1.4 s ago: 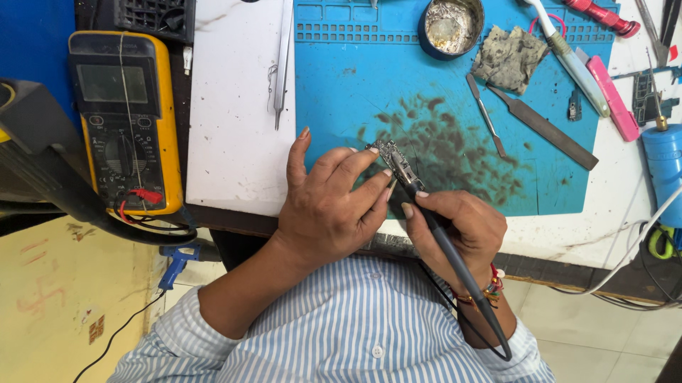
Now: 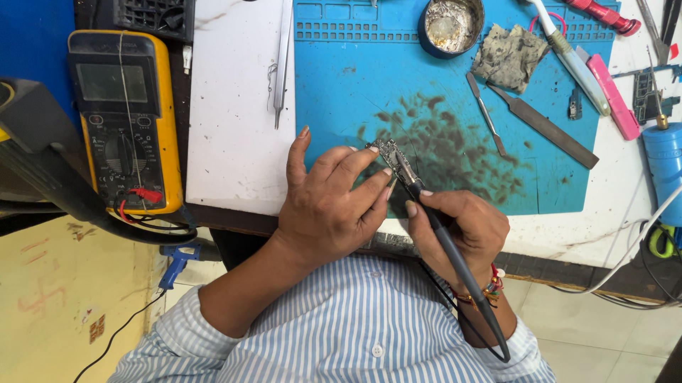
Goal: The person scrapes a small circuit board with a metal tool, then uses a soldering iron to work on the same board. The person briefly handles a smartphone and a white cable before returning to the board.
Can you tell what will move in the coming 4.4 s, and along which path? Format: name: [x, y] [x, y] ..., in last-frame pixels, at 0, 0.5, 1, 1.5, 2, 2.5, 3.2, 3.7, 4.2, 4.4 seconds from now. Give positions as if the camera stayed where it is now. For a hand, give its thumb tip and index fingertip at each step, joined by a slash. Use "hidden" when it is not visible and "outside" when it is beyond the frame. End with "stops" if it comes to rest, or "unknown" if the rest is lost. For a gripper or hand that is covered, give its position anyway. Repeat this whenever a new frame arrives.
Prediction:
black soldering iron: [442, 236] [443, 236] [442, 236] [444, 236] [443, 237] [443, 236] [442, 234] [441, 234] [459, 231] [440, 248]
left hand: [386, 192]/[383, 174] [386, 192]/[383, 174] [387, 193]/[383, 173] [386, 192]/[383, 174] [387, 193]/[383, 174] [387, 193]/[383, 174] [387, 192]/[384, 173] [387, 193]/[384, 175] [378, 191]/[374, 170] [370, 192]/[377, 154]
right hand: [414, 202]/[427, 196] [414, 202]/[428, 196] [411, 204]/[426, 197] [415, 201]/[429, 196] [413, 203]/[427, 197] [413, 202]/[426, 194] [411, 203]/[426, 194] [409, 203]/[424, 195] [440, 191]/[446, 176] [414, 203]/[414, 190]

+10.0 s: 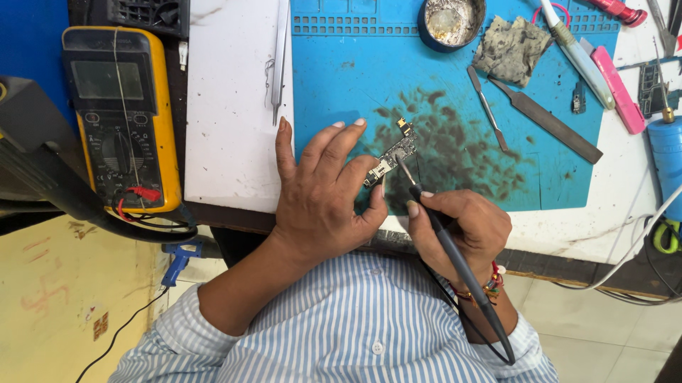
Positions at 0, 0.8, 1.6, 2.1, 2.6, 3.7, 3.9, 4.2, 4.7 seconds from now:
black soldering iron: [443, 236] [441, 234] [451, 239] [450, 252] [485, 258] outside outside [553, 30] [506, 39]
small circuit board: [389, 161] [388, 160] [388, 171] [399, 185] [399, 185] [394, 166] [394, 164] stops
left hand: [379, 189]/[367, 162] [379, 190]/[367, 164] [382, 184]/[374, 139] unknown
right hand: [414, 204]/[429, 199] [413, 200]/[428, 194] [425, 202]/[438, 196] [420, 215]/[434, 210] [451, 211]/[455, 194] outside outside [463, 12]/outside [423, 27]/outside

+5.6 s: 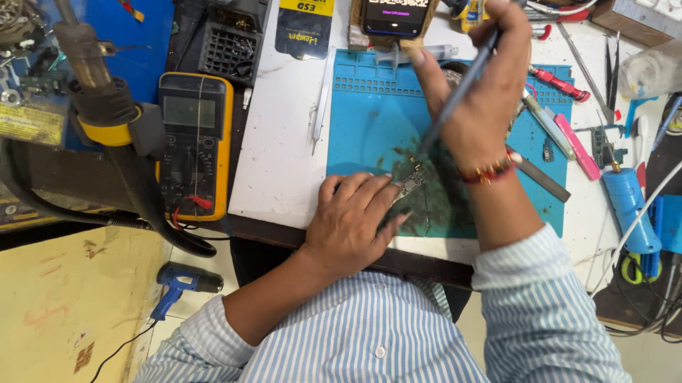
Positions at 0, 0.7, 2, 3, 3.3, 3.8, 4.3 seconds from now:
black soldering iron: [474, 70] [467, 257] [455, 249] stops
left hand: [401, 219]/[395, 185] [387, 206]/[401, 167] [383, 203]/[398, 173] stops
right hand: [419, 58]/[485, 20] [442, 227]/[452, 219] [426, 221]/[434, 215] [423, 219]/[432, 212] stops

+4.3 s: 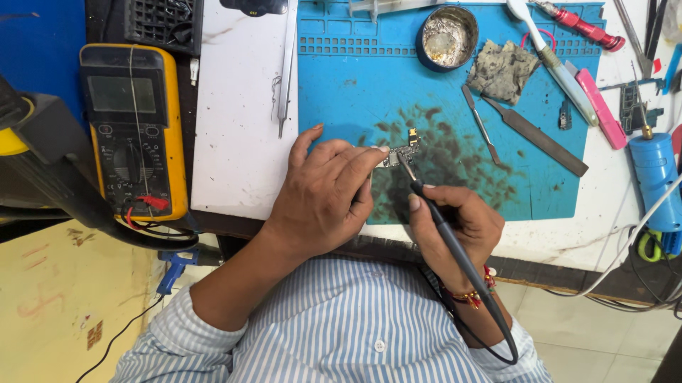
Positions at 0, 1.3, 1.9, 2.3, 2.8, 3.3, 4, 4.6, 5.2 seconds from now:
left hand: [365, 183]/[380, 148] [361, 177]/[382, 157] [359, 175]/[353, 158] [367, 176]/[364, 161] [368, 176]/[368, 156] [369, 175]/[368, 156] [369, 175]/[368, 155] [369, 176]/[368, 155] [366, 176]/[375, 142]
right hand: [416, 197]/[427, 189] [427, 203]/[438, 197] [407, 207]/[418, 200] [408, 205]/[418, 200] [410, 206]/[421, 198] [410, 203]/[420, 198] [409, 203]/[419, 198] [408, 206]/[418, 200] [425, 191]/[431, 175]

